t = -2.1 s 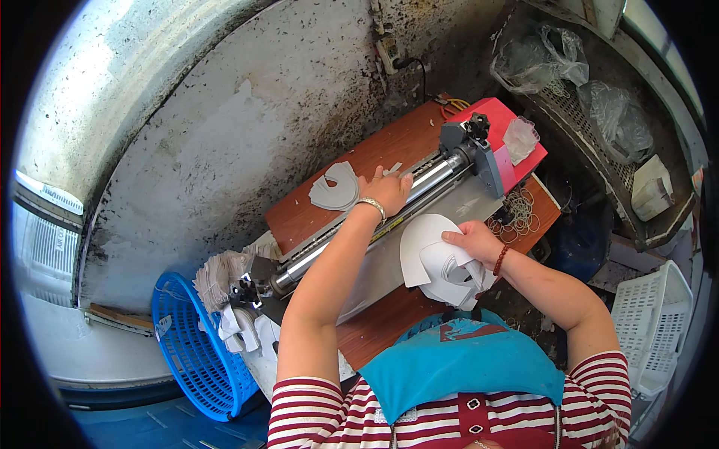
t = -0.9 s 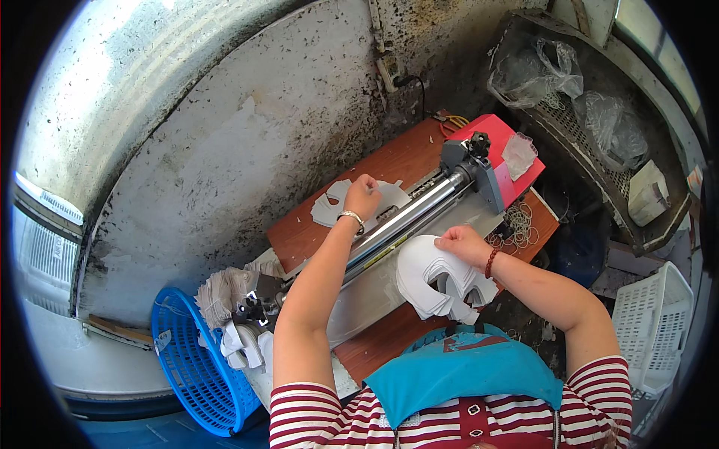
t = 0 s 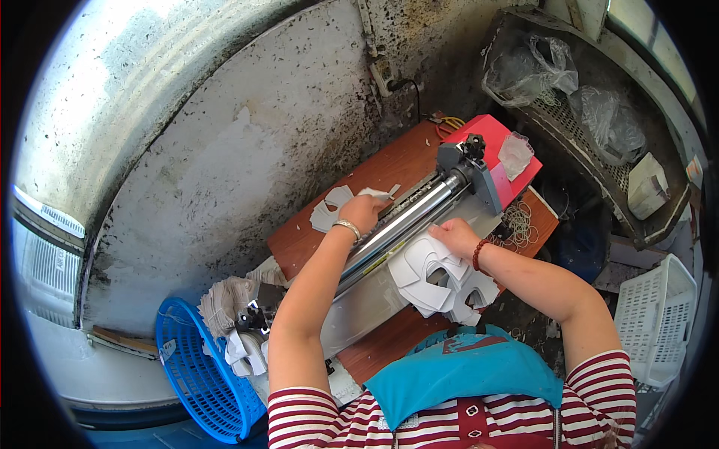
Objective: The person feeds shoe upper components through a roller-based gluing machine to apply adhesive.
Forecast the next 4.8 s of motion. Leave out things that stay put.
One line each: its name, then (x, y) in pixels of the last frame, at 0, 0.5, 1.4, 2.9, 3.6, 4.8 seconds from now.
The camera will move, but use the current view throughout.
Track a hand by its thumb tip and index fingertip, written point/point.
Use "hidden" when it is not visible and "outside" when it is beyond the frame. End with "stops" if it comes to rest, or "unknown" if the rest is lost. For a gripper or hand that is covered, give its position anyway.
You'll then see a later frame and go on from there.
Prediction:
stack of white U-shaped shoe pieces: (427, 273) (431, 271) (429, 271) (411, 235) (448, 284) (444, 268)
white U-shaped shoe piece: hidden hidden hidden (359, 210) (351, 195) hidden
left hand: (378, 208)/(384, 206) (366, 193)/(373, 178) (371, 216)/(379, 214) (370, 207)/(367, 200) (340, 183)/(355, 156) (356, 185)/(355, 168)
right hand: (430, 232)/(435, 243) (433, 237)/(441, 248) (432, 237)/(443, 242) (410, 204)/(407, 197) (455, 256)/(453, 264) (449, 241)/(447, 242)

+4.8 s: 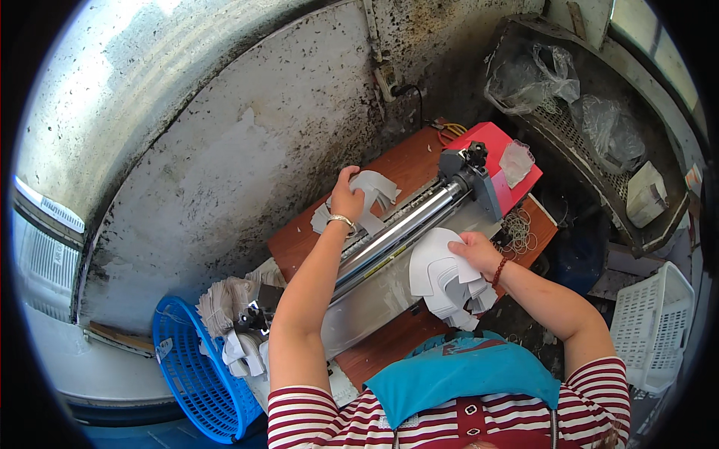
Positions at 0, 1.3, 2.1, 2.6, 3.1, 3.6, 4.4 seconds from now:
stack of white U-shaped shoe pieces: (444, 273) (440, 274) (436, 277) (436, 278) (429, 277) (439, 277) (435, 281)
white U-shaped shoe piece: hidden hidden hidden hidden hidden (385, 202) (344, 210)
left hand: (359, 189)/(358, 172) (364, 193)/(375, 172) (379, 211)/(378, 202) (390, 219)/(396, 217) (377, 212)/(393, 204) (369, 200)/(365, 198) (337, 222)/(341, 211)
right hand: (449, 246)/(447, 247) (436, 245)/(442, 253) (432, 250)/(434, 252) (429, 242)/(445, 247) (427, 241)/(441, 246) (437, 250)/(442, 250) (444, 261)/(445, 251)

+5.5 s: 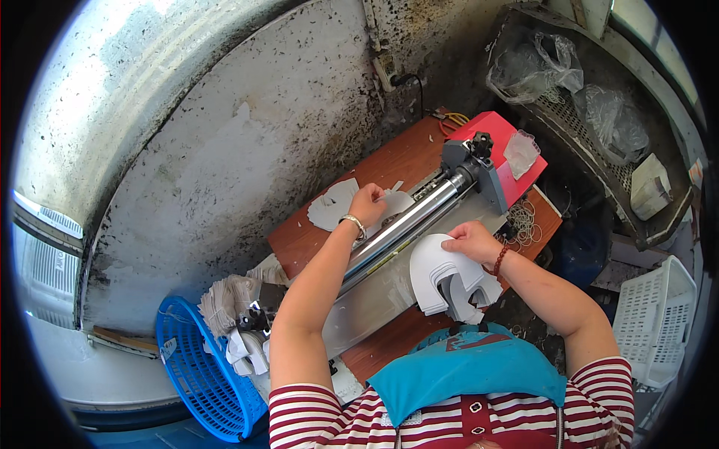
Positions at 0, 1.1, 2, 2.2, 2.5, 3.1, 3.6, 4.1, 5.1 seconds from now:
stack of white U-shaped shoe pieces: (443, 271) (442, 268) (431, 265) (443, 268) (444, 269) (430, 263) (432, 261) hidden hidden
white U-shaped shoe piece: hidden hidden hidden (402, 203) (390, 193) hidden hidden hidden hidden
white U-shaped shoe piece: hidden hidden hidden hidden hidden hidden hidden (392, 206) (326, 181)
left hand: (382, 203)/(384, 194) (374, 187)/(379, 170) (398, 208)/(399, 208) (398, 210)/(398, 207) (382, 200)/(377, 178) (377, 205)/(389, 201) (374, 189)/(377, 170) (385, 207)/(381, 203) (313, 185)/(311, 172)
right hand: (443, 244)/(445, 246) (443, 237)/(450, 245) (434, 230)/(447, 240) (440, 237)/(443, 242) (448, 247)/(449, 242) (436, 237)/(443, 246) (442, 244)/(448, 234) (455, 241)/(464, 237) (479, 283)/(479, 276)

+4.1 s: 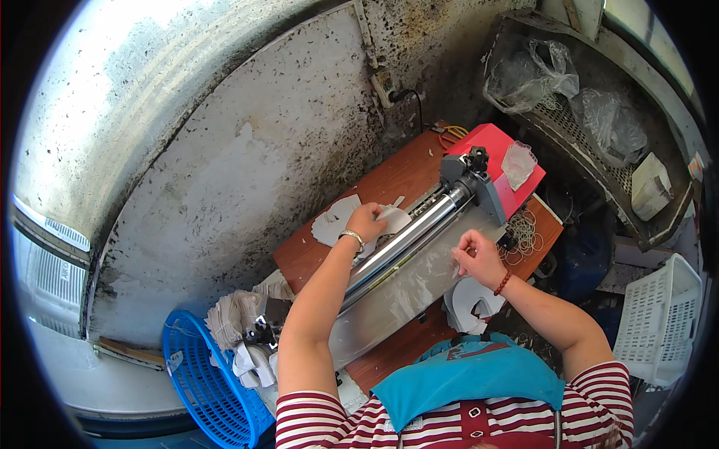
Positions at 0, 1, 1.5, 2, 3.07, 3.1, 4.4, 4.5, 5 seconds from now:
stack of white U-shaped shoe pieces: (472, 303) (466, 309) (470, 303) (440, 285) (437, 282) (435, 282) (435, 281) stops
white U-shaped shoe piece: (392, 221) (327, 198) (344, 221) hidden hidden hidden hidden hidden hidden
left hand: (386, 222)/(382, 219) (315, 203)/(312, 190) (336, 221)/(339, 215) (394, 229)/(394, 231) (374, 217)/(388, 205) (378, 223)/(391, 215) (386, 227)/(386, 222) (373, 213)/(373, 199) (395, 226)/(394, 226)
right hand: (454, 254)/(463, 250) (481, 294)/(481, 287) (485, 294)/(481, 285) (439, 259)/(445, 266) (439, 249)/(448, 261) (437, 247)/(446, 260) (436, 249)/(440, 256) (437, 252)/(442, 259) (435, 244)/(443, 257)

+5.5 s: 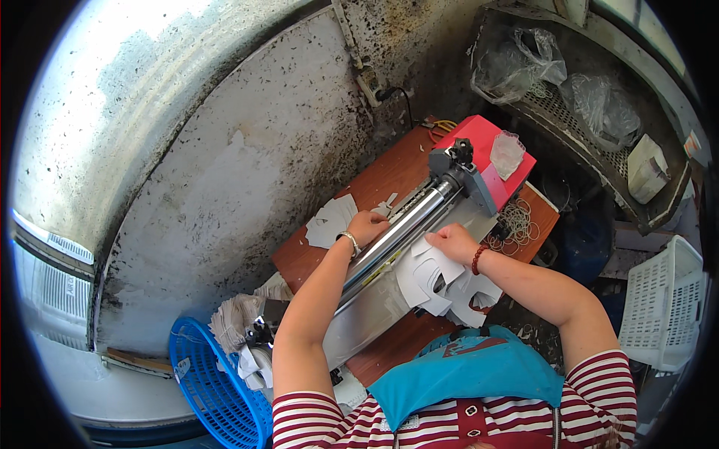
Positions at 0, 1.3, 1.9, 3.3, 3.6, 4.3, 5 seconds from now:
left hand: (386, 224)/(386, 222) (372, 228)/(380, 214) (382, 228)/(388, 223) (385, 228)/(386, 219) (379, 219)/(382, 209) (365, 213)/(377, 190) (383, 224)/(383, 220)

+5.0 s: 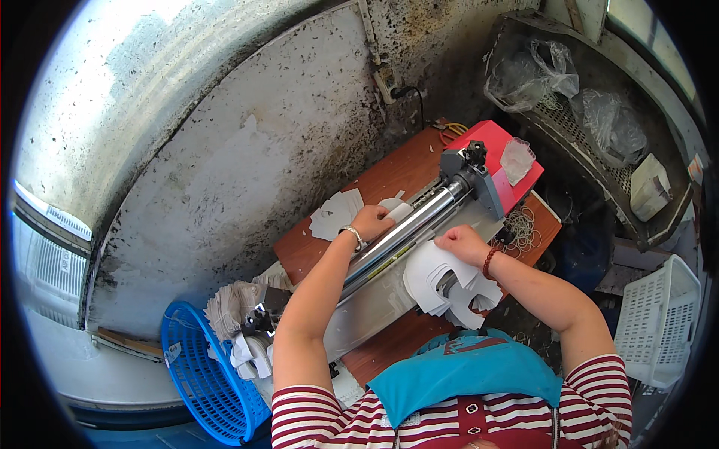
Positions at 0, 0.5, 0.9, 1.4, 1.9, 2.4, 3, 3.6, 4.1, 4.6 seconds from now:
white U-shaped shoe piece: (397, 211) (381, 193) hidden hidden hidden hidden hidden hidden hidden hidden
white U-shaped shoe piece: hidden hidden hidden hidden hidden hidden (390, 218) (373, 206) hidden hidden
left hand: (391, 220)/(390, 216) (364, 200)/(369, 176) (390, 221)/(391, 221) (380, 211)/(376, 211) (373, 210)/(388, 204) (380, 213)/(379, 211) (380, 223)/(375, 227) (358, 207)/(357, 202) (381, 222)/(382, 219) (393, 221)/(390, 219)

